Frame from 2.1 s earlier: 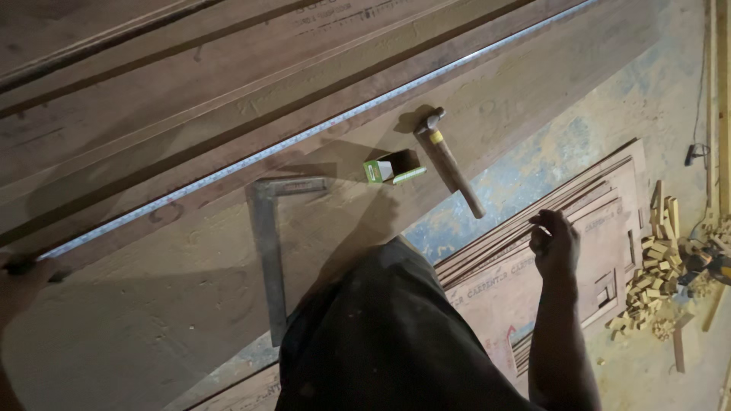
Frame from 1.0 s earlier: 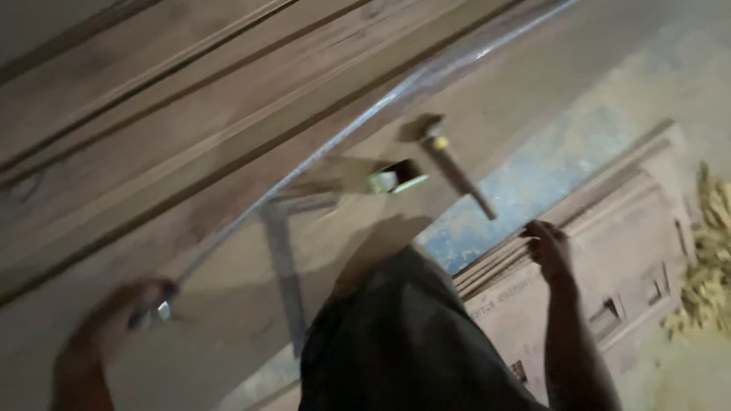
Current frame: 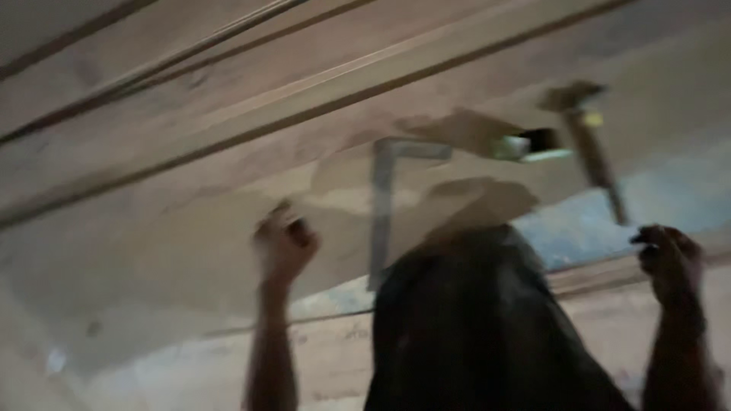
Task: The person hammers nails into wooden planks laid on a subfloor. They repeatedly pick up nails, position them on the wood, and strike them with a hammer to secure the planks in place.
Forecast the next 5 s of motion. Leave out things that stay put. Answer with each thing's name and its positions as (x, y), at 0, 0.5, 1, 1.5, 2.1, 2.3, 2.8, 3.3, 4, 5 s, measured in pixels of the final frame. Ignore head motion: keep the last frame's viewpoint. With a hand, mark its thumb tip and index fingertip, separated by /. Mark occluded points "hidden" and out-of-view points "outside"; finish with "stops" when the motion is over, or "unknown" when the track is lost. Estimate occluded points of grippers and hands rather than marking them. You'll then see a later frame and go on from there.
hammer with yellow band: (596, 148) (596, 148) (596, 148) (583, 141) (561, 153) (558, 154) (557, 161) (554, 161) (527, 194) (552, 234)
tape measure: (297, 232) (402, 254) (359, 249) (290, 219) (301, 221) stops
green cardboard nail box: (530, 145) (530, 145) (530, 145) (530, 145) (549, 153) (525, 152) (520, 172) (512, 166) (492, 172) (519, 148)
pencil: hidden hidden (411, 227) (415, 178) stops
left hand: (307, 233)/(290, 207) (423, 251)/(402, 225) (373, 237)/(358, 227) (310, 223)/(309, 221) (501, 150)/(502, 141) (492, 153)/(488, 150) (493, 166)/(489, 167) (487, 160)/(484, 160) (462, 175)/(459, 172) (388, 132)/(391, 127)
right hand: (651, 231)/(640, 237) (436, 247)/(425, 214) (422, 231)/(415, 195) (581, 183)/(596, 158) (557, 184)/(575, 175) (554, 191)/(572, 179) (554, 197)/(568, 185) (547, 198)/(556, 188) (525, 242)/(517, 238) (546, 282)/(541, 283)

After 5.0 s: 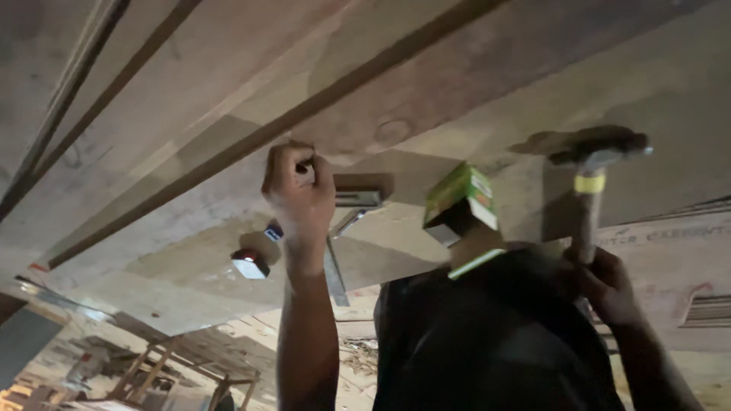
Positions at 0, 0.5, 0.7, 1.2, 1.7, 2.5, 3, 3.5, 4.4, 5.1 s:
hammer with yellow band: (588, 208) (650, 193) (719, 176) (595, 182) (591, 202) (607, 192) (609, 192) (614, 188) (632, 171) (586, 106)
left hand: (314, 154)/(311, 156) (274, 180)/(271, 174) (276, 172)/(274, 166) (467, 34)/(467, 24) (451, 22)/(448, 18) (466, 76)/(466, 63) (454, 87)/(460, 82) (474, 77)/(468, 71) (355, 100)/(351, 95) (365, 100)/(357, 100)
right hand: (570, 263)/(566, 259) (630, 253)/(662, 255) (628, 237)/(640, 248) (573, 233)/(580, 226) (569, 243)/(572, 245) (581, 239)/(585, 233) (583, 235)/(588, 233) (586, 231)/(588, 229) (597, 216)/(602, 225) (583, 160)/(597, 160)

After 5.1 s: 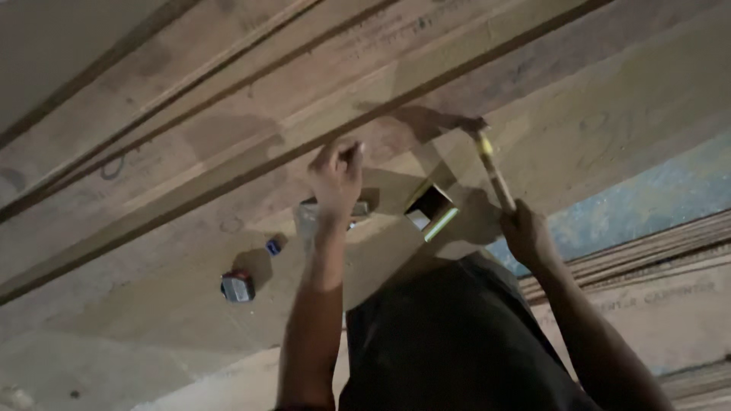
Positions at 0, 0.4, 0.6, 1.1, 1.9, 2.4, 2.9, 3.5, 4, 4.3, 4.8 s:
hammer with yellow band: (495, 171) (508, 205) (509, 205) (517, 193) (498, 164) (651, 235) (557, 208) (494, 181) (477, 189) (492, 197) (559, 217)
left hand: (359, 145)/(353, 146) (383, 125)/(378, 121) (439, 126)/(435, 122) (449, 131)/(447, 130) (432, 150)/(416, 99) (431, 147)/(414, 104) (431, 186)/(428, 166) (412, 198)/(411, 192) (378, 194)/(380, 186) (300, 192)/(302, 187) (226, 228)/(216, 223)
right hand: (501, 212)/(510, 213) (508, 244)/(515, 244) (512, 245)/(518, 251) (513, 233)/(515, 239) (504, 212)/(502, 217) (544, 215)/(543, 225) (549, 242)/(558, 252) (501, 230)/(511, 232) (489, 228)/(498, 233) (503, 240)/(509, 241) (530, 275)/(528, 281)

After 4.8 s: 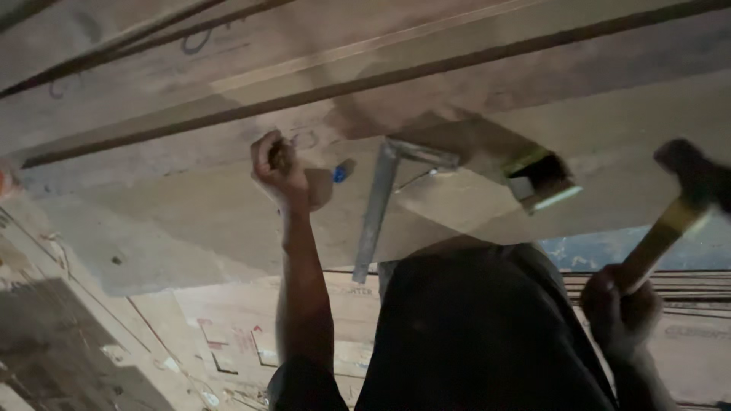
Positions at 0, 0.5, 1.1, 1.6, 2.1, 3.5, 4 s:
hammer with yellow band: (668, 228) (462, 173) (524, 212) (515, 229) (496, 233) (491, 249) (434, 163)
left hand: (288, 143)/(280, 135) (234, 168)/(220, 164) (249, 140)/(240, 129) (290, 167)/(281, 156) (372, 117)/(364, 89) (353, 102)/(341, 71) (341, 88)/(332, 88)
right hand: (606, 280)/(599, 285) (473, 217)/(486, 217) (506, 256)/(517, 267) (500, 268)/(508, 274) (478, 274)/(484, 282) (436, 253)/(439, 250) (437, 225)/(442, 215)

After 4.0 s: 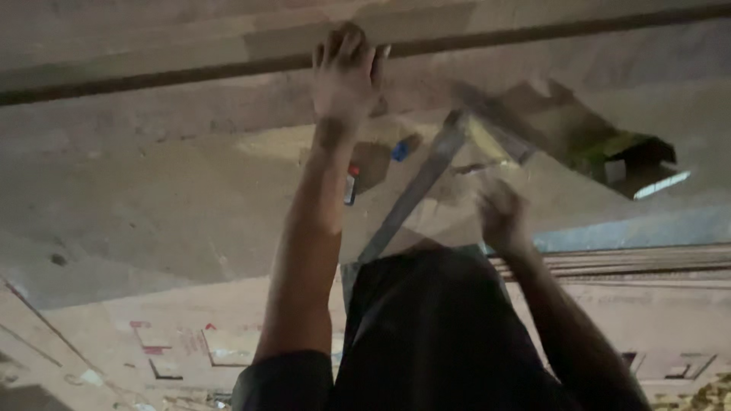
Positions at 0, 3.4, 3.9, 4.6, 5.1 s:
hammer with yellow band: (484, 143) (521, 180) (523, 168) (514, 170) hidden
right hand: (488, 209)/(487, 199) (497, 230)/(499, 253) (498, 221)/(493, 238) (498, 221)/(491, 228) (503, 227)/(497, 236)

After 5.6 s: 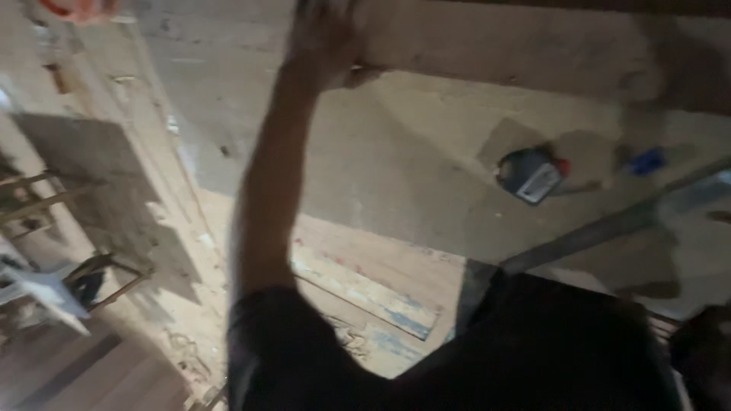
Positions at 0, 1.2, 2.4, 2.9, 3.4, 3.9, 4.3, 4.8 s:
hammer with yellow band: hidden (698, 319) (589, 316) (568, 343) (568, 288) (635, 213) (628, 190) (609, 192)
left hand: (374, 70)/outside (552, 86)/outside (576, 79)/outside (543, 64)/outside (545, 62)/outside (597, 85)/outside (584, 88)/outside (612, 91)/outside
right hand: (706, 300)/(685, 309) (647, 357)/(629, 355) (540, 329)/(526, 328) (535, 329)/(528, 325) (545, 328)/(540, 308) (581, 274)/(570, 274) (580, 252)/(580, 252) (555, 239)/(530, 245)

